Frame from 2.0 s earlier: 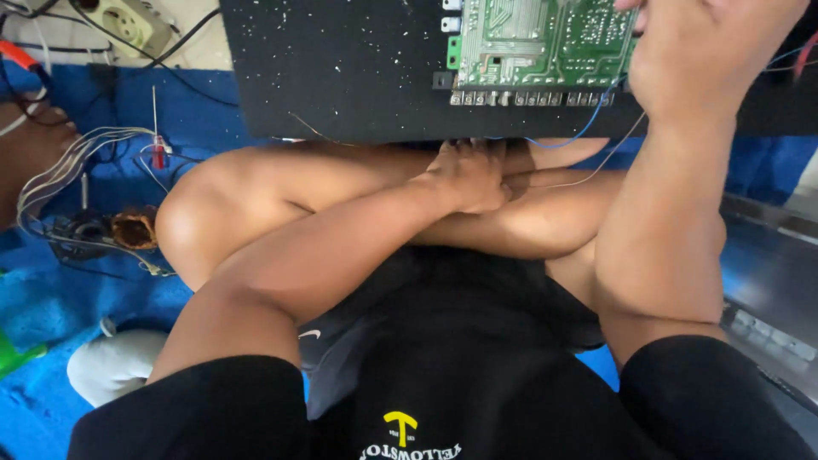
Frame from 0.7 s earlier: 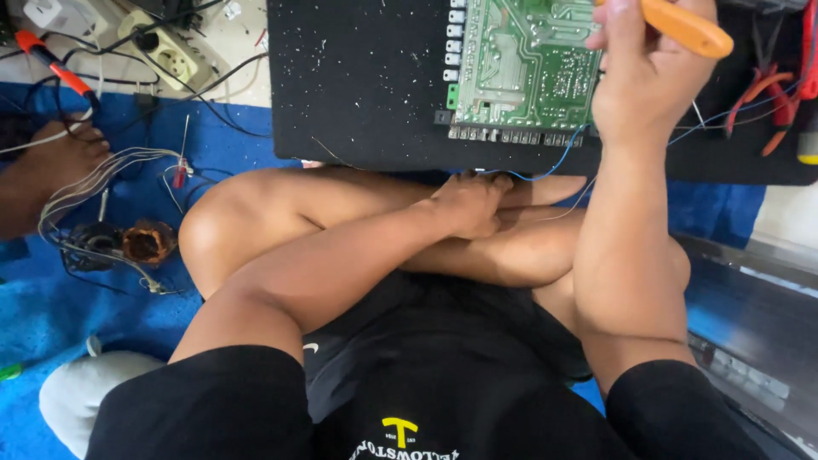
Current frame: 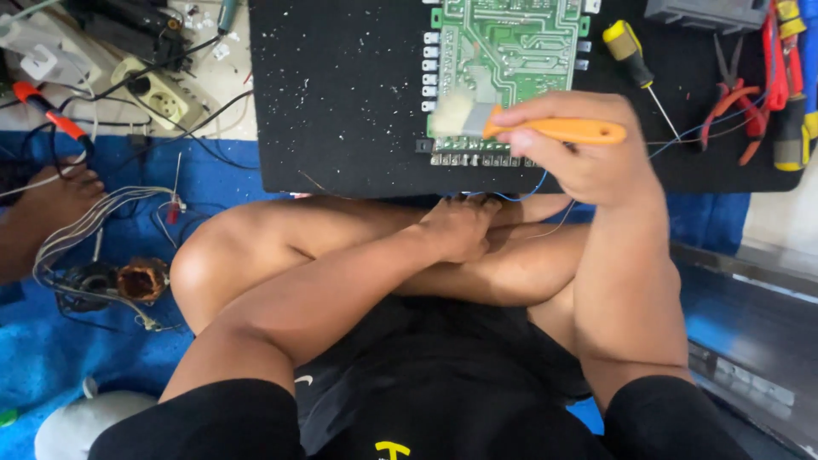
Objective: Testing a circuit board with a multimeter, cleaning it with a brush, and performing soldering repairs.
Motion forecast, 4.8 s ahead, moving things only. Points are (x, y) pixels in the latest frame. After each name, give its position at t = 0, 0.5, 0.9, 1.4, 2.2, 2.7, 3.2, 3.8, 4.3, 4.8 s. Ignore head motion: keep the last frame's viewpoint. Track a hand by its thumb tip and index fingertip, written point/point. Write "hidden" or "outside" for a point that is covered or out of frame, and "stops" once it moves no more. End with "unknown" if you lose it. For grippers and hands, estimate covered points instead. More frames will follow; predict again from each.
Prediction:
orange-handled paintbrush: (524, 125) (553, 56) (559, 134) (596, 130) (668, 130) (680, 134) (635, 101) (636, 89) (608, 84) (526, 114)
left hand: (484, 240)/(489, 204) (485, 241)/(486, 209) (480, 241)/(486, 207) (478, 244)/(485, 208) (475, 244)/(479, 212) (475, 243)/(477, 216) (472, 237)/(482, 215) (477, 237)/(478, 216) (475, 233)/(475, 212) (478, 236)/(480, 209)
right hand: (522, 131)/(519, 107) (554, 74)/(546, 55) (564, 132)/(556, 118) (584, 131)/(575, 124) (690, 128)/(675, 115) (708, 123)/(697, 118) (615, 113)/(607, 104) (648, 124)/(635, 90) (606, 87)/(605, 81) (530, 112)/(544, 86)

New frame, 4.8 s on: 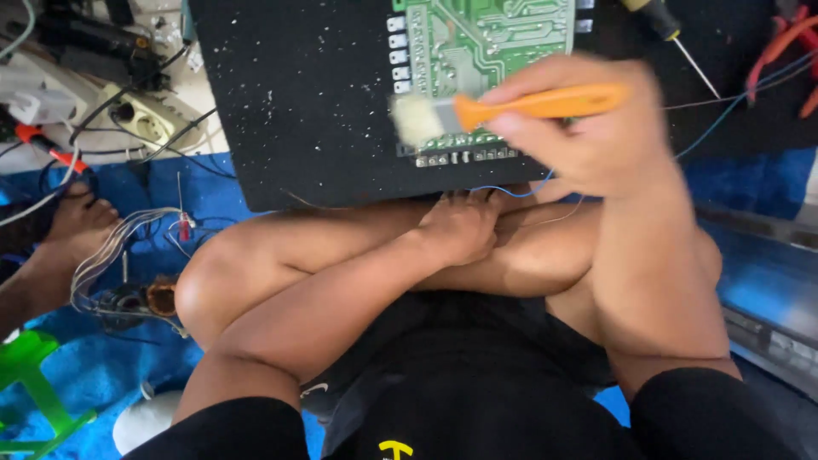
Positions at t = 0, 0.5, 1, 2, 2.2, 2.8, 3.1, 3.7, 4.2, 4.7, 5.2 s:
orange-handled paintbrush: (511, 109) (529, 49) (555, 1) outside (759, 34) stops
large green circuit board: (486, 49) (486, 49) (486, 49) (486, 49) (486, 49) (361, 109) (501, 4) (385, 96) (456, 117) (451, 92) (449, 78)
left hand: (493, 228)/(493, 197) (484, 224)/(491, 191) (485, 219)/(491, 188) (496, 250)/(511, 207) (469, 203)/(461, 139) (310, 172)/(297, 146) (396, 108)/(351, 89) (255, 158)/(207, 109) (299, 109)/(254, 48) (285, 47)/(250, 16) (308, 51)/(257, 16)
right hand: (516, 105)/(527, 74) (541, 67)/(542, 46) (557, 39)/(567, 12) outside (600, 54)/(613, 59) (439, 168)/(463, 160) (532, 129)/(517, 104) (647, 37)/(646, 14) (637, 34)/(624, 3) (641, 30)/(635, 1) (636, 22)/(625, 7)

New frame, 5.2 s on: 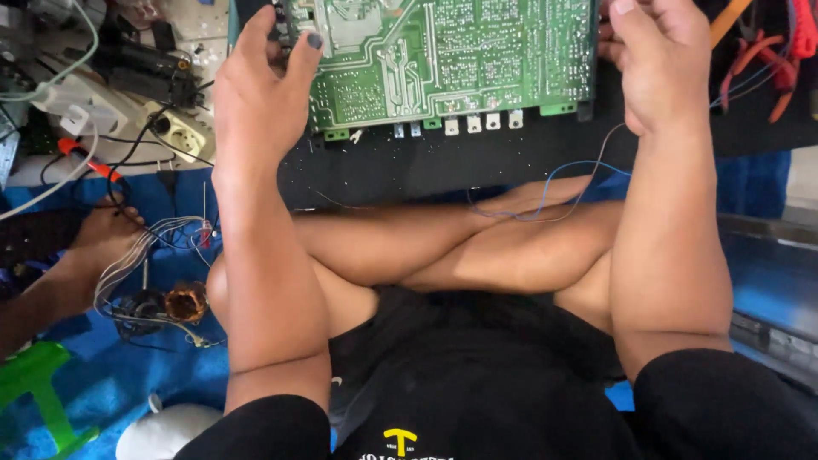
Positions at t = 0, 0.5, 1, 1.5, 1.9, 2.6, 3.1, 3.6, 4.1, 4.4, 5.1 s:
large green circuit board: (441, 45) (418, 28) (389, 13) (392, 32) (393, 31) (397, 43) (400, 56) (395, 65) (393, 93) (376, 125) (376, 125)
red multimeter probe with blue lead: (467, 176) (467, 176) (467, 176) (467, 176) (467, 176) (467, 176) (455, 177) (443, 178) (458, 187) (467, 192) (491, 206)
left hand: (310, 45)/(266, 17) (309, 52)/(257, 15) (285, 51)/(237, 15) (270, 53)/(234, 21) (282, 54)/(230, 4) (286, 57)/(236, 11) (289, 60)/(238, 16) (288, 62)/(241, 25) (308, 57)/(244, 33) (323, 62)/(264, 34) (491, 205)/(511, 190)
right hand: (621, 7)/outside (665, 23)/(666, 0) (572, 179)/(568, 153) (551, 159)/(557, 166) (550, 160)/(565, 176) (549, 145)/(562, 172) (541, 157)/(573, 144) (540, 165)/(560, 129) (549, 181)/(569, 123) (558, 178)/(560, 148) (617, 131)/(638, 120)

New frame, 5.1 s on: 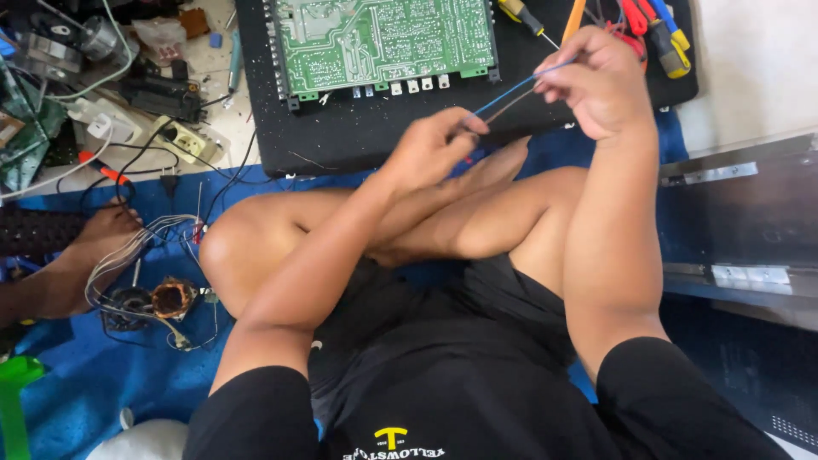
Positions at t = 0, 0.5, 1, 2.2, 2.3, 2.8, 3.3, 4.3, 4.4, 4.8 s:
large green circuit board: (381, 36) (381, 36) (381, 36) (381, 36) (381, 36) (388, 40) (394, 49) (391, 65) stops
red multimeter probe with blue lead: (468, 161) (349, 197) hidden (474, 125) (473, 103) (529, 35) (525, 47) (465, 90) (465, 91) (478, 87)
black multimeter probe with brown lead: hidden hidden hidden (419, 127) (411, 106) (307, 59) (313, 65) (385, 83) stops
left hand: (467, 143)/(481, 131) (393, 115)/(405, 101) (475, 178)/(490, 167) (441, 107)/(451, 80) (424, 90)/(432, 61) (326, 46)/(314, 19) (333, 51)/(331, 39) (403, 81)/(400, 58) (403, 81)/(400, 57) (400, 86)/(400, 65)
right hand: (553, 74)/(565, 63) (609, 110)/(606, 89) (461, 167)/(430, 129) (438, 121)/(427, 99) (456, 94)/(445, 66) (593, 20)/(544, 12) (587, 30)/(533, 42) (456, 92)/(452, 77) (456, 90)/(453, 78) (463, 87)/(461, 78)

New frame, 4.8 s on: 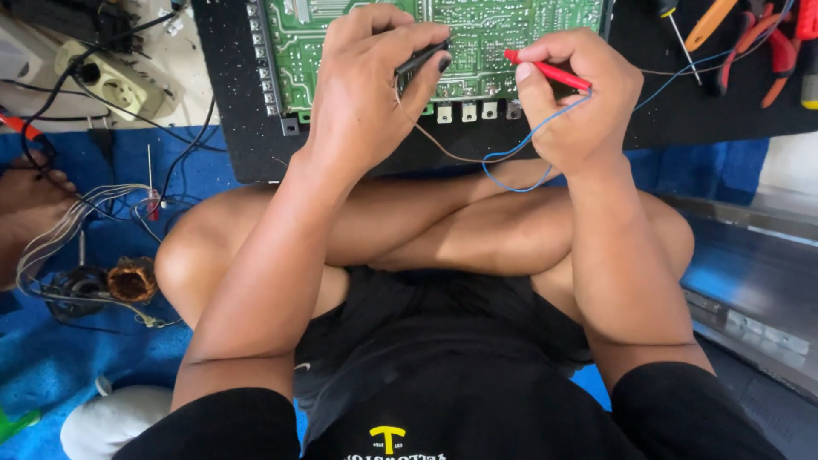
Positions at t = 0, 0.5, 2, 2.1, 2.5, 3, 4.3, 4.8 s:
red multimeter probe with blue lead: (550, 72) (545, 67) (533, 80) (532, 83) (525, 87) (524, 83) (526, 78) (519, 68)
black multimeter probe with brown lead: (422, 59) (423, 60) (423, 66) (424, 72) (426, 76) (426, 78) (407, 68) (403, 63)
left hand: (437, 61)/(442, 30) (440, 64)/(443, 32) (437, 70)/(445, 36) (442, 74)/(448, 46) (441, 77)/(449, 55) (442, 81)/(450, 58) (424, 77)/(430, 49) (421, 61)/(429, 45)
right hand: (528, 68)/(529, 56) (523, 68)/(525, 57) (511, 80)/(514, 68) (508, 84)/(511, 74) (503, 88)/(505, 78) (499, 86)/(502, 75) (503, 80)/(507, 64) (503, 64)/(498, 51)

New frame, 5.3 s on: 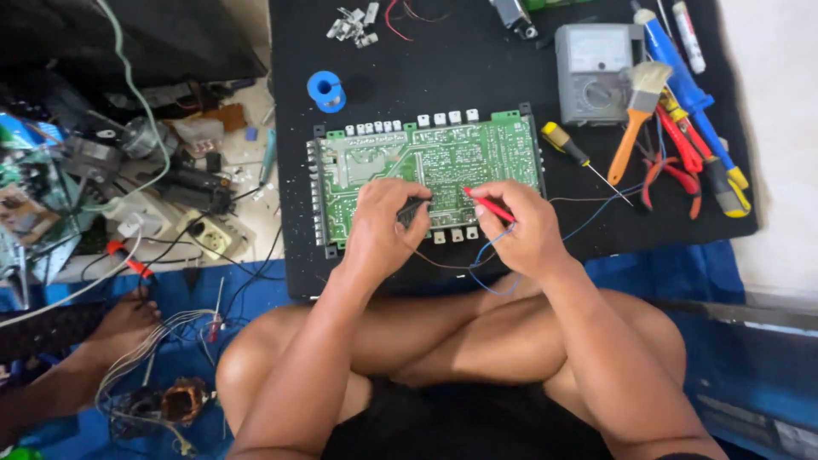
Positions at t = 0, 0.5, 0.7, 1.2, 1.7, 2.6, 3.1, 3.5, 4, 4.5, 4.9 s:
red multimeter probe with blue lead: (491, 206) (487, 204) (486, 206) (485, 206) (484, 208) (479, 206) (473, 204) (473, 204) (475, 204) (520, 191) (544, 195)
black multimeter probe with brown lead: (410, 208) (408, 208) (409, 209) (409, 209) (408, 211) (409, 206) (413, 203) (413, 207) (407, 205) (403, 202) (389, 226)
left hand: (425, 207)/(428, 195) (423, 206)/(424, 195) (423, 207)/(425, 195) (422, 208)/(424, 197) (423, 206)/(425, 197) (421, 208)/(420, 191) (424, 206)/(423, 188) (423, 208)/(425, 192) (420, 207)/(420, 191) (417, 205)/(417, 185) (400, 219)/(405, 202)
right hand: (479, 205)/(475, 194) (476, 205)/(471, 196) (477, 205)/(471, 196) (473, 205)/(470, 197) (469, 205)/(472, 199) (470, 210)/(468, 197) (465, 210)/(461, 195) (464, 211)/(462, 194) (467, 212)/(463, 194) (505, 190)/(509, 180) (531, 194)/(532, 188)

